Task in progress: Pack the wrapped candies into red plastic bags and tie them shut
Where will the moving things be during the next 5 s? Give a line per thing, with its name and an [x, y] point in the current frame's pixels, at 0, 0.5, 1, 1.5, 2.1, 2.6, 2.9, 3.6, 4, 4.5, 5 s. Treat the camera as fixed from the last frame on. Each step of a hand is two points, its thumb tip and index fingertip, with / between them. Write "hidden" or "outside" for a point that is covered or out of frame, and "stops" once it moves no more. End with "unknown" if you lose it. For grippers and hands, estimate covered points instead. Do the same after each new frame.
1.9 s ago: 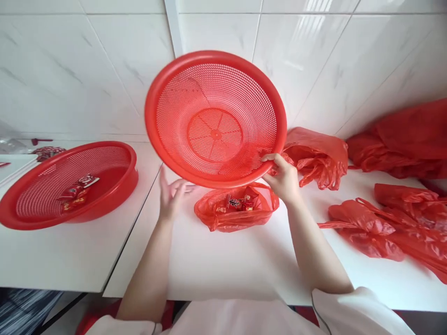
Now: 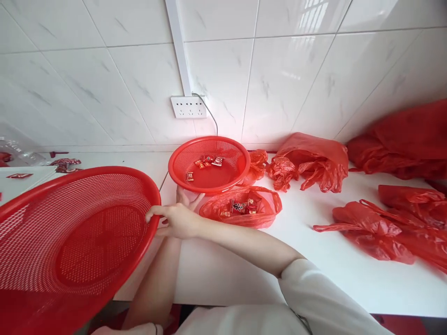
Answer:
red plastic colander: [77, 244] [93, 201] [108, 192] stops
red plastic bag: [241, 207] [241, 207] [241, 207] [242, 207] [257, 180] [260, 184] [255, 180] [252, 206] [247, 200] [245, 199] [241, 201]
right hand: [150, 236]/[147, 224] [133, 214]/[136, 194] [171, 211]/[162, 207] [271, 193]/[270, 179] [310, 148]/[312, 146] [292, 157]/[296, 146] [287, 162]/[289, 149] [245, 204]/[232, 201] [255, 188]/[250, 174] [260, 179]/[257, 173] [255, 199]/[254, 197]

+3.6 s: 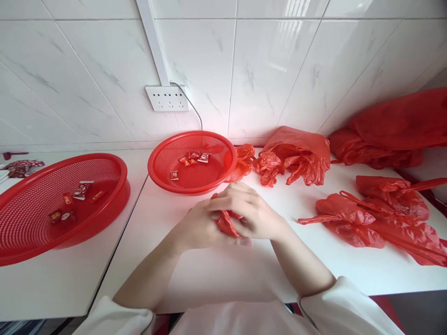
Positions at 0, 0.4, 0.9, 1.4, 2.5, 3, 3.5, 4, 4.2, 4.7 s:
red plastic bag: [227, 221] [222, 213] [220, 212] [213, 217] [222, 209] [223, 208] [233, 207] [233, 211] [242, 210] [386, 189]
left hand: [246, 238]/[245, 225] [223, 185]/[219, 201] [214, 178]/[219, 196] [206, 175]/[228, 193] [218, 187]/[224, 177] [185, 183]/[197, 167] [177, 195]/[192, 174] [203, 193]/[209, 184] [208, 195]/[213, 188] [211, 199]/[215, 193]
right hand: [225, 212]/[209, 211] [236, 192]/[231, 177] [242, 182]/[239, 175] [236, 206]/[235, 203] [228, 183]/[225, 186] [247, 177]/[251, 185] [285, 173]/[285, 179] [229, 220]/[225, 185] [250, 200]/[247, 201] [373, 188]/[378, 186]

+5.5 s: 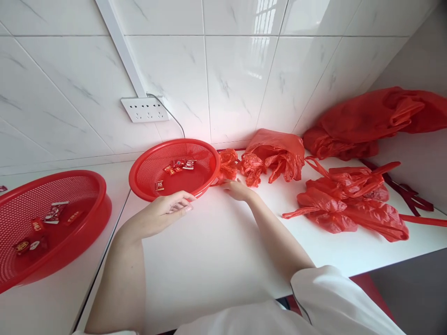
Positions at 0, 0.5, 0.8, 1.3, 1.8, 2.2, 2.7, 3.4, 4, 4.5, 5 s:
red plastic colander: [175, 169] [175, 169] [175, 169] [175, 169] [175, 169] [175, 169] [175, 169] [175, 169] [186, 169] [190, 128] [199, 133]
red plastic bag: [227, 166] [241, 195] [226, 192] [206, 223] [208, 225] [210, 218] [212, 212] [193, 223] [191, 228] stops
left hand: [192, 209]/[197, 203] [205, 205]/[208, 201] [206, 200]/[187, 166] [180, 187]/[182, 186] [196, 216]/[194, 228] [201, 225]/[202, 213] [196, 228]/[201, 215] [174, 188]/[169, 181] [159, 190]/[163, 185] [168, 185]/[169, 172] [171, 187]/[169, 180]
right hand: [224, 190]/[222, 193] [247, 168]/[246, 169] [238, 177]/[235, 166] [213, 206]/[221, 221] [229, 211]/[219, 189] [239, 207]/[227, 189] [218, 204]/[215, 208] [221, 212]/[214, 210] [218, 211]/[211, 210] [219, 203]/[213, 204] [211, 198]/[211, 179]

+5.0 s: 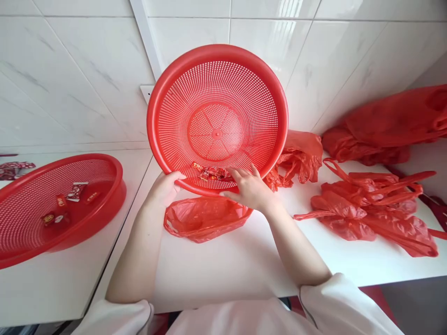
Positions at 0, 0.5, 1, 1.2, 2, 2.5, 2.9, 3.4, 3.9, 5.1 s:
red plastic colander: [217, 122] [196, 121] [195, 120] [194, 121] [194, 120] [205, 127] [229, 135] [214, 127] [209, 128] [205, 128]
red and white candy packet: [223, 173] [227, 174] [223, 182] [221, 180] [209, 204] [196, 219] stops
dark patterned candy packet: [208, 174] [208, 174] [208, 174] [208, 174] [208, 174] [208, 174] [214, 181] [223, 176] [225, 182] [220, 186]
left hand: [186, 175]/[184, 169] [176, 171]/[175, 160] [174, 171]/[173, 160] [174, 171]/[172, 163] [173, 172]/[171, 155] [178, 174]/[176, 167] [190, 180]/[191, 171] [183, 176]/[184, 169] [177, 175]/[177, 169] [177, 175]/[177, 169]
right hand: [224, 190]/[225, 171] [228, 179]/[223, 183] [224, 185]/[217, 184] [222, 183]/[216, 186] [212, 209]/[206, 202] [215, 189]/[211, 187] [217, 188]/[217, 172] [229, 173]/[221, 172] [227, 172]/[224, 158] [220, 188]/[221, 187]

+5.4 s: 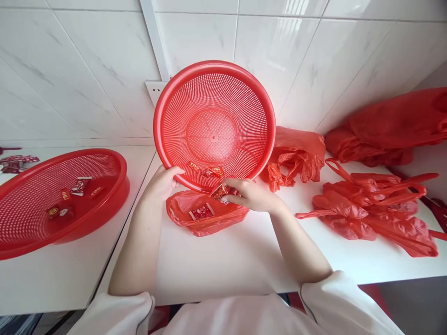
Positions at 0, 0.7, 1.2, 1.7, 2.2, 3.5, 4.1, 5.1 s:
red plastic colander: [214, 128] [219, 124] [237, 116] [184, 104] [189, 105] [229, 120] [216, 117] [211, 114]
small red and white candy: [207, 172] [207, 172] [220, 176] [225, 174] [218, 206] [214, 199] stops
red and orange candy: [217, 170] [217, 170] [217, 170] [217, 170] [217, 170] hidden [226, 178] [216, 177]
left hand: [186, 170]/[186, 166] [189, 172]/[187, 168] [191, 174]/[191, 169] [164, 166]/[161, 158] [168, 166]/[165, 159] [191, 173]/[188, 168] [186, 170]/[184, 167] [182, 169]/[178, 166]
right hand: [225, 197]/[221, 195] [225, 185]/[218, 182] [222, 181]/[216, 179] [226, 176]/[221, 176] [220, 208]/[217, 206] [218, 195]/[209, 180] [230, 179]/[222, 160] [223, 182]/[222, 172]

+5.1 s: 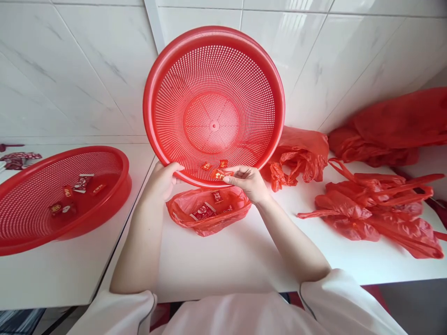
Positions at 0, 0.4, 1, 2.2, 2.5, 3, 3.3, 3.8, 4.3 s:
red plastic colander: [214, 111] [213, 110] [219, 115] [217, 109] [218, 109] [214, 110] [205, 109] [223, 113] [232, 116]
red and orange candy: [219, 175] [216, 180] [196, 195] stops
red candy with gold lettering: [206, 166] [206, 166] [206, 166] [220, 183] [221, 180] [217, 195] [216, 199] stops
small square red candy: [223, 164] [223, 164] [223, 164] [223, 164] [223, 164] [223, 164] [223, 164] [223, 164] [224, 184]
left hand: [184, 166]/[180, 164] [185, 166]/[180, 163] [188, 168]/[186, 164] [186, 167]/[180, 165] [186, 168]/[181, 164] [184, 167]/[179, 163] [180, 166]/[175, 162] [189, 170]/[186, 167] [193, 170]/[192, 165]
right hand: [226, 180]/[225, 170] [222, 184]/[221, 180] [209, 204]/[203, 198] [225, 181]/[222, 164] [223, 183]/[222, 174] [218, 185]/[217, 183] [223, 193]/[217, 193] [230, 176]/[227, 172] [227, 188]/[217, 179]

